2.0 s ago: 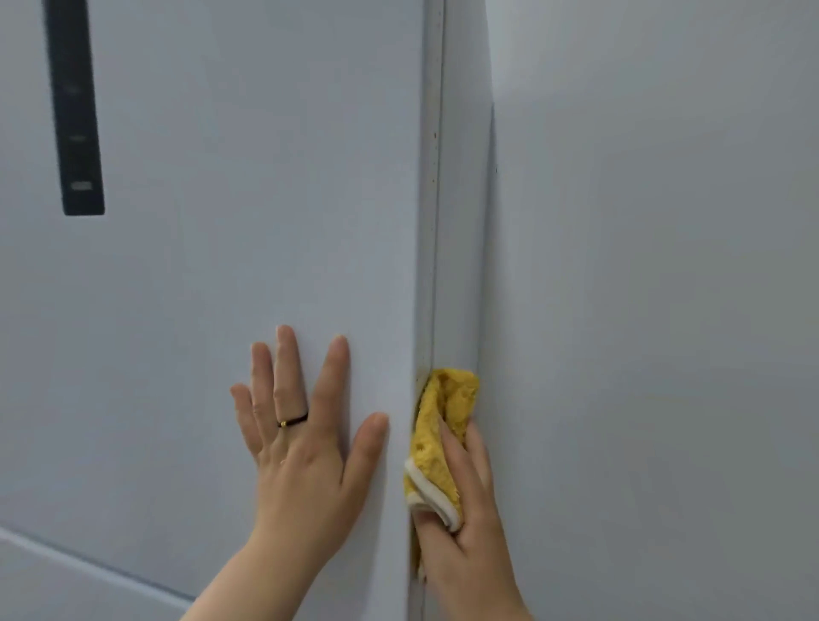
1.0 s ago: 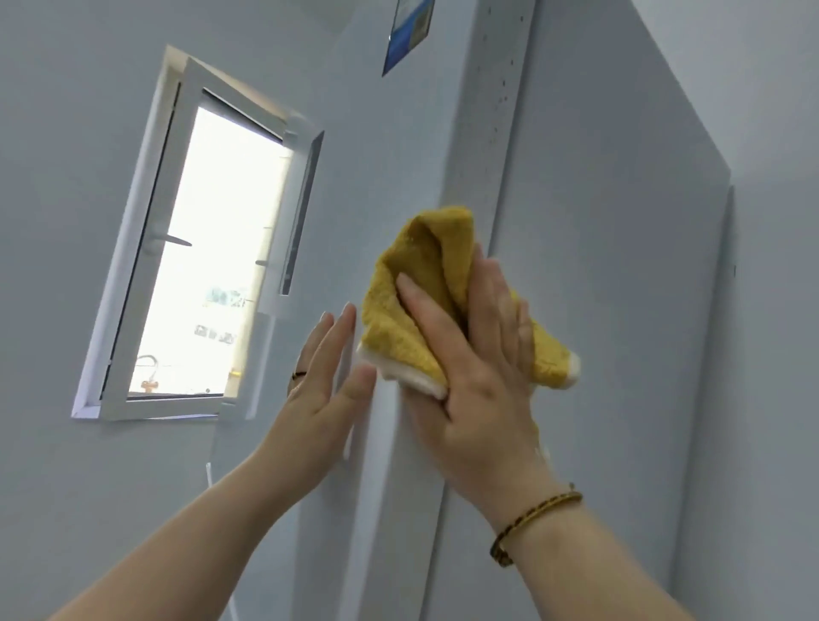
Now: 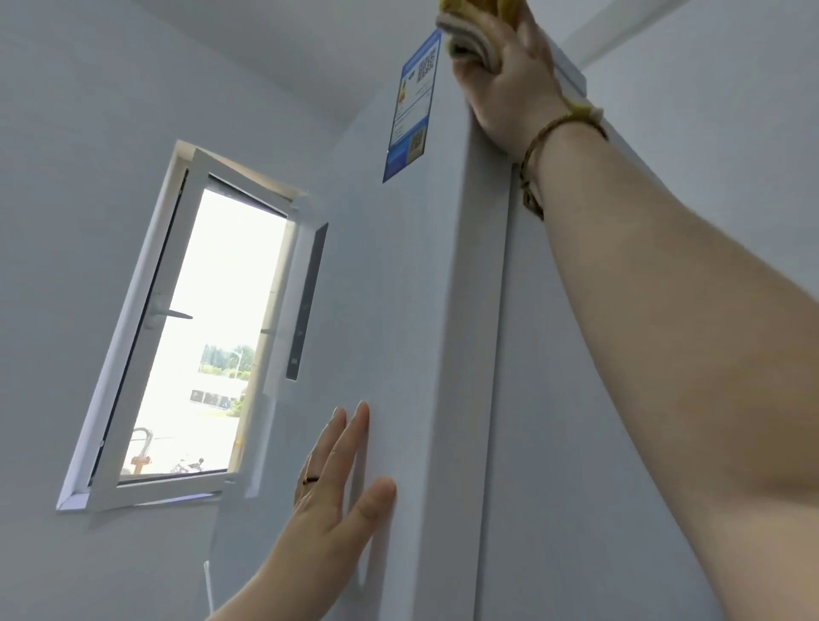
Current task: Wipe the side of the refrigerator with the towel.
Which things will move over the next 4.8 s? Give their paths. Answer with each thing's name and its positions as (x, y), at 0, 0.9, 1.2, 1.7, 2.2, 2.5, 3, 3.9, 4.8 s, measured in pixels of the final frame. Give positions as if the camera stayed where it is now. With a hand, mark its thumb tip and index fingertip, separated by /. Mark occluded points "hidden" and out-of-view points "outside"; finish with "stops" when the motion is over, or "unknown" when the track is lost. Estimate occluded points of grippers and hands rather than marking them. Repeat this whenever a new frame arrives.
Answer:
yellow towel with white trim: (481, 23) (492, 133) (498, 64) (479, 304) outside outside outside outside outside
right hand: (448, 54)/(460, 10) (460, 164)/(458, 104) (457, 87)/(467, 47) (446, 347)/(450, 268) outside outside/(398, 608) outside outside outside

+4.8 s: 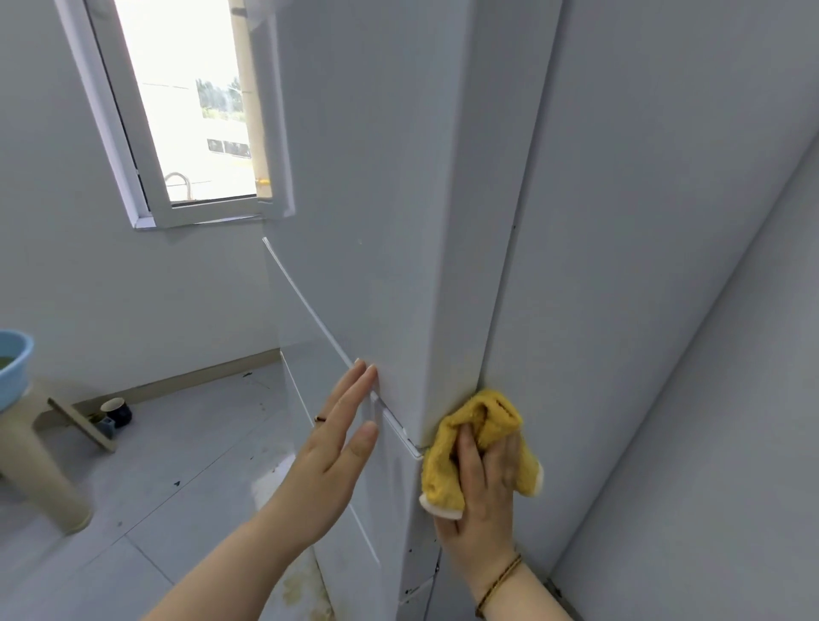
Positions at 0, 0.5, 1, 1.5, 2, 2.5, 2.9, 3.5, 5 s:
yellow towel with white trim: (476, 448) (481, 456) (460, 496) (427, 592) (450, 456) (448, 513) (417, 611) (424, 616) outside
left hand: (384, 432)/(383, 358) (399, 468)/(383, 394) (374, 556)/(378, 495) (367, 554)/(373, 511) (374, 530)/(369, 506) (370, 521)/(375, 514) (372, 521)/(377, 513) (372, 524)/(374, 497) (374, 593)/(379, 569)
right hand: (429, 466)/(468, 403) (437, 473)/(465, 411) (427, 511)/(448, 456) (397, 605)/(410, 566) (406, 481)/(427, 409) (419, 531)/(421, 484) outside/(392, 587) outside/(407, 586) outside/(403, 593)

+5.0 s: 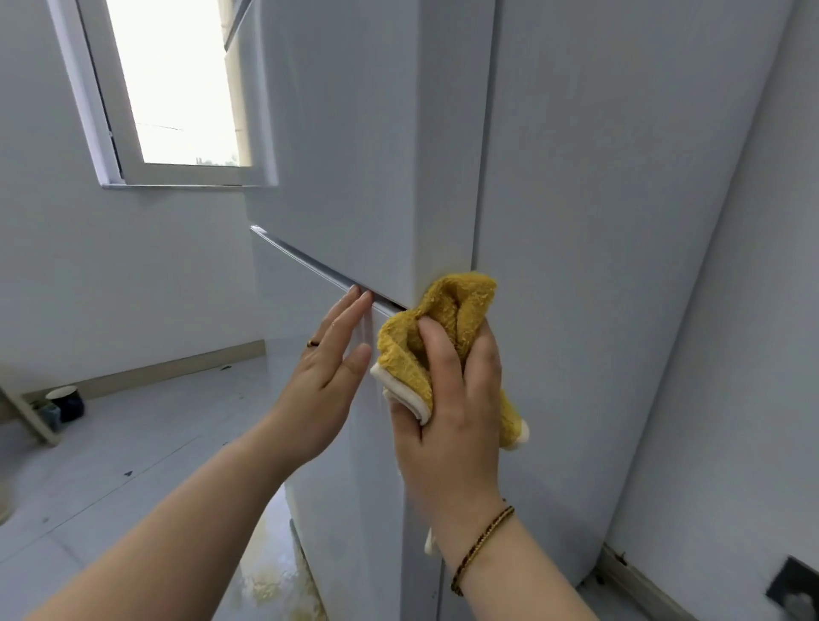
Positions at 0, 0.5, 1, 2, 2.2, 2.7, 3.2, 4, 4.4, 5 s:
yellow towel with white trim: (442, 348) (472, 443) (460, 500) (439, 551) (456, 580) outside outside outside outside (631, 382)
left hand: (370, 344)/(377, 294) (374, 348)/(371, 292) (400, 356)/(368, 291) (424, 401)/(359, 318) (444, 479)/(370, 401) (432, 488)/(358, 431) (441, 549)/(377, 492) (420, 605)/(382, 565) (413, 601)/(378, 553) (496, 351)/(477, 282)
right hand: (395, 357)/(419, 304) (407, 452)/(472, 388) (402, 516)/(456, 451) (381, 556)/(442, 503) (405, 577)/(452, 547) outside outside outside outside (610, 378)/(617, 360)

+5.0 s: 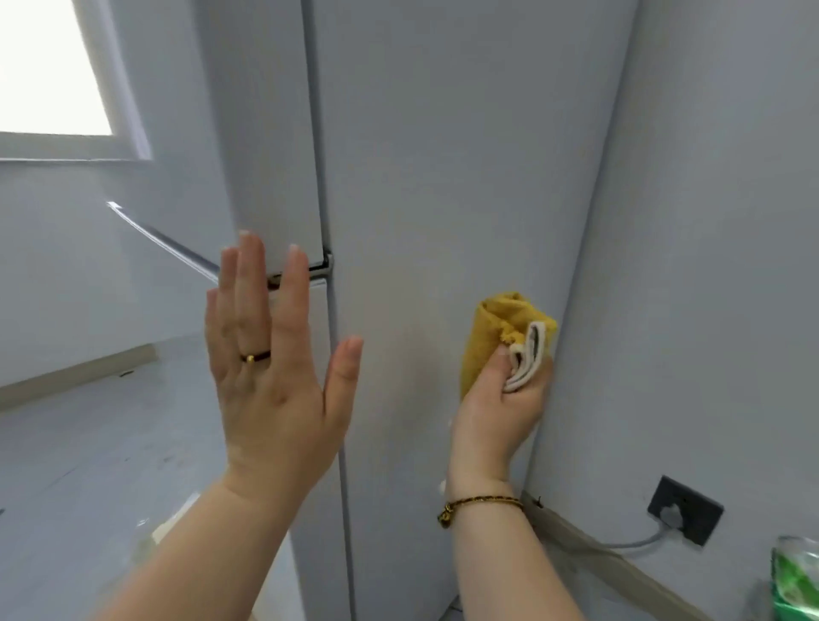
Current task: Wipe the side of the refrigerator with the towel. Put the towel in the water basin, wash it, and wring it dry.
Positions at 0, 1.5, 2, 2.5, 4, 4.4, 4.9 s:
yellow towel with white trim: (508, 342) outside (369, 249) (350, 564) hidden outside outside
left hand: (348, 322)/(307, 242) (324, 311)/(297, 238) (253, 318)/(230, 251) (197, 421)/(156, 347) unknown
right hand: (490, 341)/(494, 321) outside (327, 280)/(344, 206) (344, 592)/(320, 531) unknown

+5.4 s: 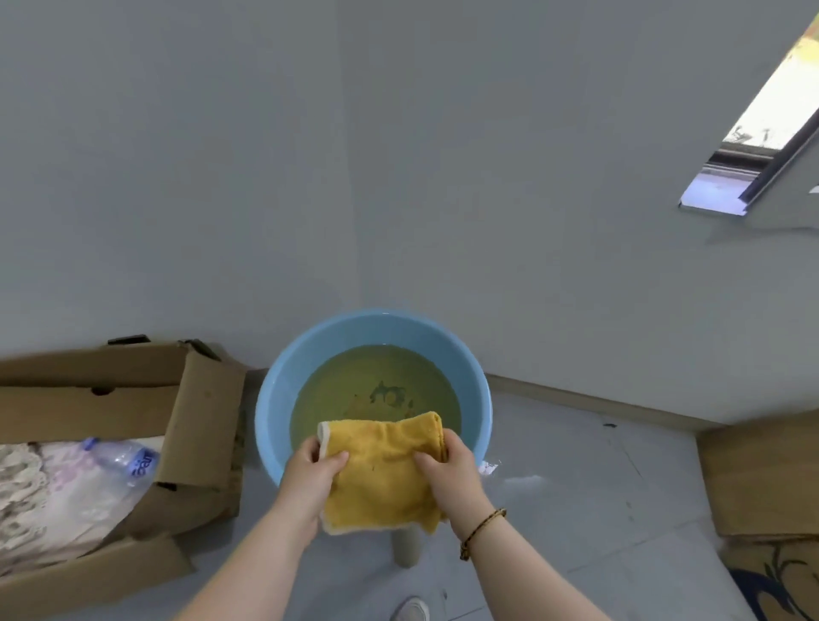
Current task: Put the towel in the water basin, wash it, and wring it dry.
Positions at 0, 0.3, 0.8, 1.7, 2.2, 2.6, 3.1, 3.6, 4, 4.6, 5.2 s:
yellow towel with white trim: (381, 471) (368, 418) (361, 431) (365, 407) (360, 438) (371, 375) (381, 362) (374, 345) (375, 384) (387, 389) (380, 377)
left hand: (349, 448)/(344, 428) (350, 385)/(336, 391) (350, 389)/(342, 398) (364, 362)/(373, 386) (345, 403)/(344, 409) (375, 372)/(375, 376) (374, 318)/(383, 339) (383, 310)/(381, 310) (386, 317)/(396, 349) (370, 397)/(375, 390) (395, 345)/(386, 367)
right hand: (418, 452)/(417, 448) (393, 404)/(402, 395) (389, 410)/(395, 413) (383, 380)/(379, 390) (388, 425)/(388, 425) (359, 393)/(365, 378) (362, 386)/(370, 374) (356, 367)/(384, 344) (381, 405)/(384, 401) (400, 394)/(394, 371) (402, 378)/(397, 382)

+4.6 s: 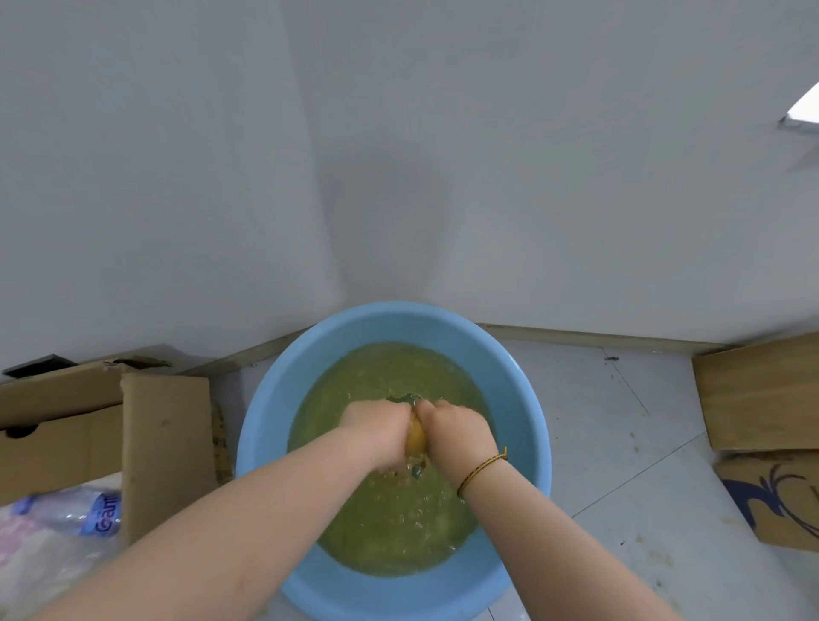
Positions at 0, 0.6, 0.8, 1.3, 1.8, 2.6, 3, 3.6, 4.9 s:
yellow towel with white trim: (416, 435) (411, 436) (394, 425) (407, 421) (410, 419) (539, 409) (569, 412) (580, 438) (541, 456)
left hand: (397, 456)/(399, 438) (427, 391)/(410, 407) (411, 376)/(411, 381) (425, 365)/(418, 391) (434, 356)/(427, 372) (530, 397)/(544, 389) (559, 415)/(579, 416) (505, 372)/(533, 377) (513, 431)/(507, 408)
right hand: (434, 439)/(418, 404) (446, 440)/(437, 442) (420, 425)/(414, 408) (371, 462)/(387, 463) (384, 460)/(396, 457) (533, 406)/(559, 411) (564, 403)/(572, 422) (658, 439)/(662, 437) (540, 417)/(572, 387)

